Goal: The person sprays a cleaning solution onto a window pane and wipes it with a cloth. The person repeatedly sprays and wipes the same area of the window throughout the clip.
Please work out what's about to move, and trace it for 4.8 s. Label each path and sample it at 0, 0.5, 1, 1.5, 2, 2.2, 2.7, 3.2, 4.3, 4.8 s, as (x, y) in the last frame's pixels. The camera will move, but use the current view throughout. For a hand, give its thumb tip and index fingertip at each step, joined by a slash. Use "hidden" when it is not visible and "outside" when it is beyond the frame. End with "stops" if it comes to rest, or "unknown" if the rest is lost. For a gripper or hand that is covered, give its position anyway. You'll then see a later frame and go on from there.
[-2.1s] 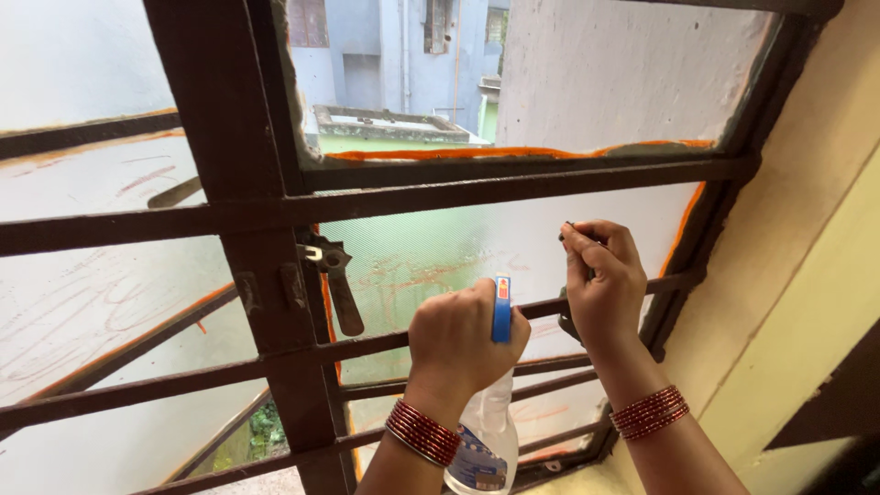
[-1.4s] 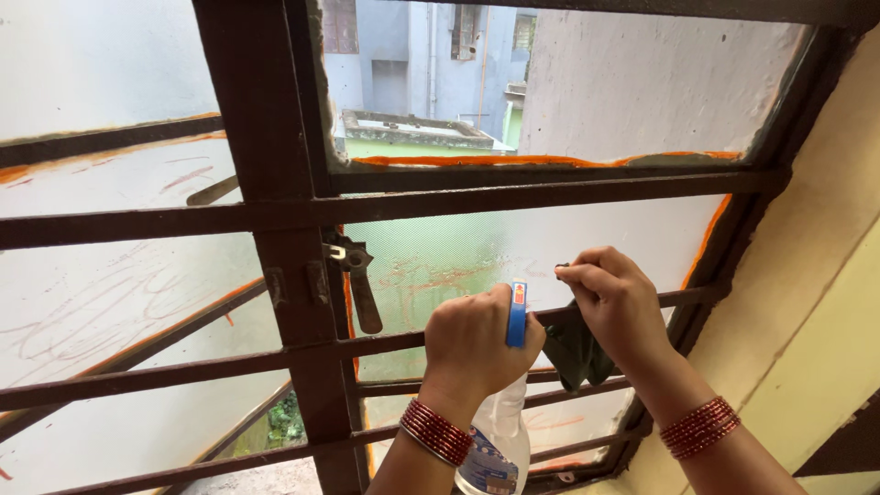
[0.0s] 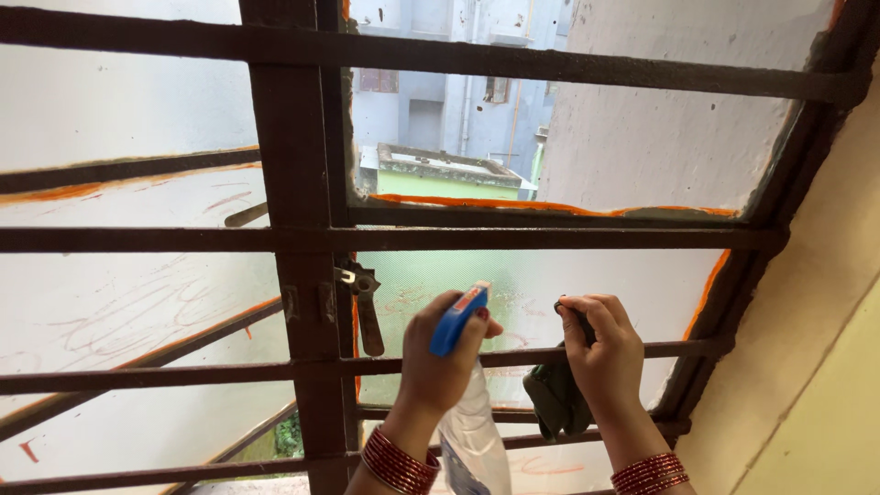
clear spray bottle with blue trigger head: (467, 406) (425, 415) (434, 426) (439, 431) (434, 451) (437, 456) (449, 456) (454, 445) (448, 433) (447, 441)
left hand: (480, 311)/(487, 321) (462, 306)/(465, 326) (469, 313)/(472, 334) (479, 322)/(477, 340) (484, 339)/(478, 355) (484, 345)/(474, 374) (493, 349)/(477, 372) (491, 345)/(471, 364) (480, 343)/(465, 345) (481, 351)/(458, 356)
right hand: (562, 309)/(564, 304) (563, 306)/(566, 302) (565, 307)/(567, 304) (565, 307)/(568, 305) (564, 308)/(567, 304) (564, 308)/(567, 304) (565, 306)/(568, 305) (565, 308)/(568, 306) (557, 320)/(561, 309) (558, 327)/(559, 315)

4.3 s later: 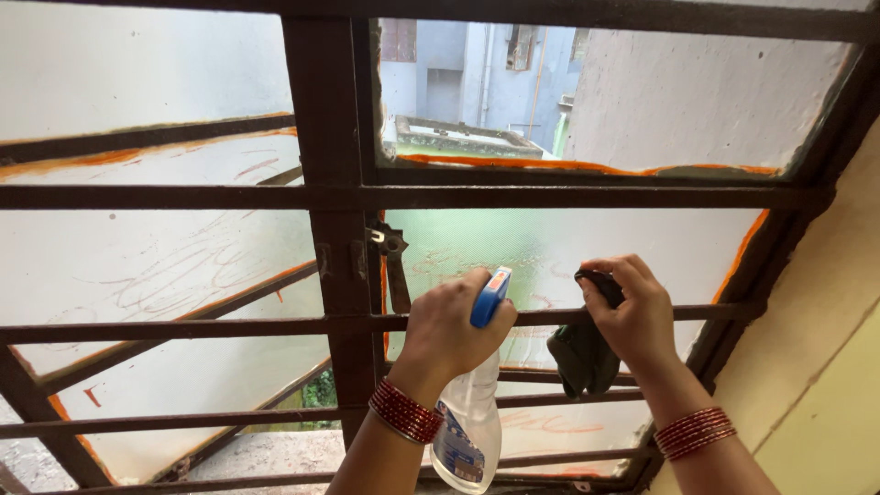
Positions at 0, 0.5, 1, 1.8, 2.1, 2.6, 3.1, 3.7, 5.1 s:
dark green cloth: (582, 352) (580, 351) (579, 350) (576, 353) (578, 355) (577, 356) (577, 354) (573, 353) (661, 325)
left hand: (505, 303)/(489, 306) (506, 311)/(482, 316) stops
right hand: (581, 282)/(585, 271) (582, 288)/(583, 277) (570, 279)/(584, 272) (570, 275)/(588, 279) (568, 285)/(584, 286) (563, 283)/(581, 287) (563, 279)/(583, 284) (565, 276)/(586, 287) (583, 270)/(585, 243)

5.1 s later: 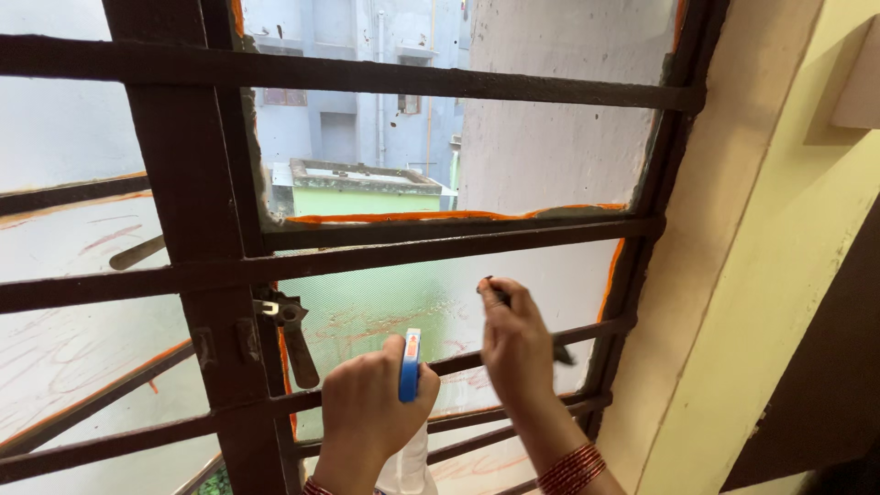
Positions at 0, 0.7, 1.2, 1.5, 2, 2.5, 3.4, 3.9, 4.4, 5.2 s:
clear spray bottle with blue trigger head: (408, 451) (407, 429) (411, 442) (413, 444) (411, 458) (409, 463) (412, 449) (409, 454) (407, 460) (407, 463)
dark green cloth: (558, 352) (546, 346) (537, 341) (505, 356) (548, 344) (565, 372) (562, 338) (565, 351) (563, 352) (438, 394)
right hand: (486, 310)/(485, 285) (568, 302)/(591, 267) (467, 304)/(479, 258) (521, 295)/(538, 248) (586, 288)/(596, 240) (519, 299)/(511, 251) (613, 277)/(616, 239) (607, 321)/(604, 289) (593, 284)/(607, 257) (422, 302)/(394, 264)

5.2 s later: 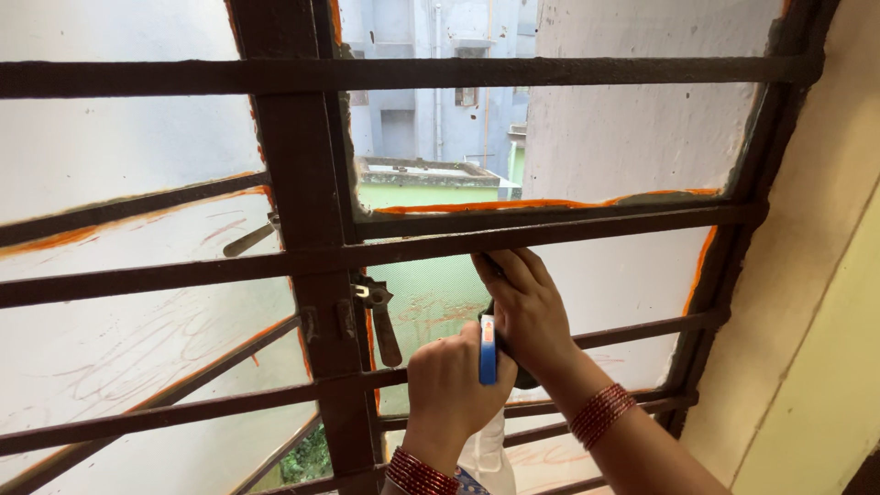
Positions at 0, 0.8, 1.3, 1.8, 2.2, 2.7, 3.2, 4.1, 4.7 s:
dark green cloth: (520, 371) (634, 323) (606, 288) (638, 333) (637, 336) (638, 329) (637, 336) stops
right hand: (502, 284)/(477, 247) (682, 282)/(658, 250) (585, 283)/(598, 257) (551, 290)/(547, 284) (552, 288)/(552, 278) (557, 312)/(543, 303) (556, 309)/(540, 296) (564, 307)/(542, 288) (558, 315)/(534, 294)

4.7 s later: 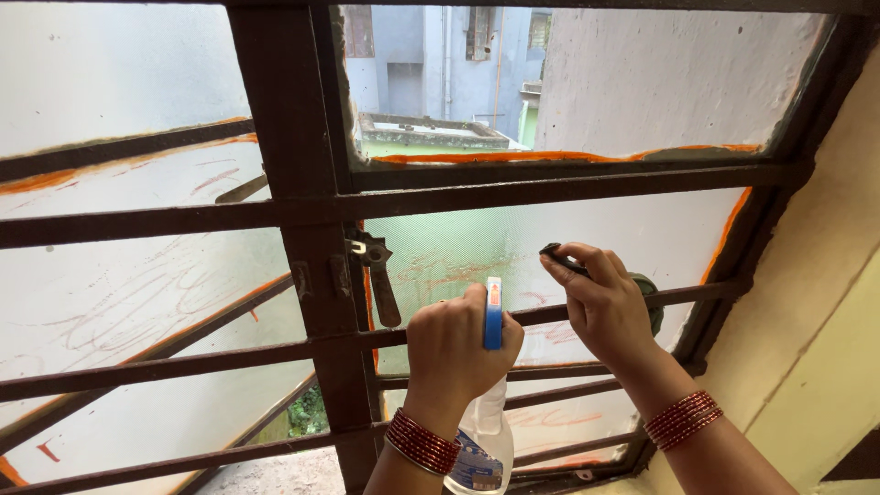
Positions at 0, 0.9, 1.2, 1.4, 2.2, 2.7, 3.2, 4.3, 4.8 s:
right hand: (567, 279)/(542, 256) (576, 272)/(547, 239) (561, 281)/(531, 263) (573, 275)/(545, 242) (567, 275)/(537, 243) (567, 261)/(573, 227) (561, 257)/(555, 246) (566, 271)/(550, 260) (573, 253)/(570, 246)

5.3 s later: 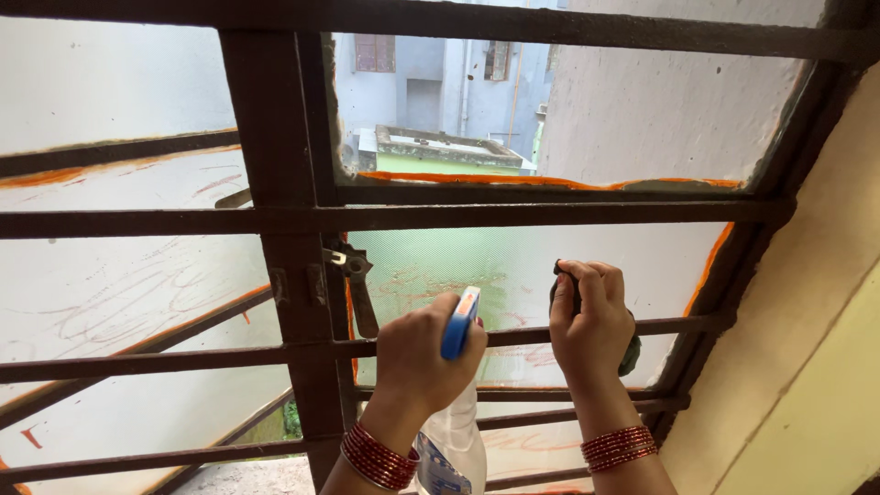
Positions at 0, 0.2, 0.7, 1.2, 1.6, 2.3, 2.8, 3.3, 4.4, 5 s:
clear spray bottle with blue trigger head: (455, 410) (453, 397) (431, 395) (434, 396) (426, 393) (423, 395) (423, 397) (418, 394) (415, 411) (430, 404)
left hand: (475, 321)/(457, 332) (468, 298)/(473, 308) (479, 288)/(478, 317) (473, 294)/(474, 318) (462, 290)/(458, 324) (465, 295)/(467, 322) (462, 292)/(462, 324) (450, 284)/(459, 311) (463, 299)/(460, 329) (463, 300)/(453, 320)

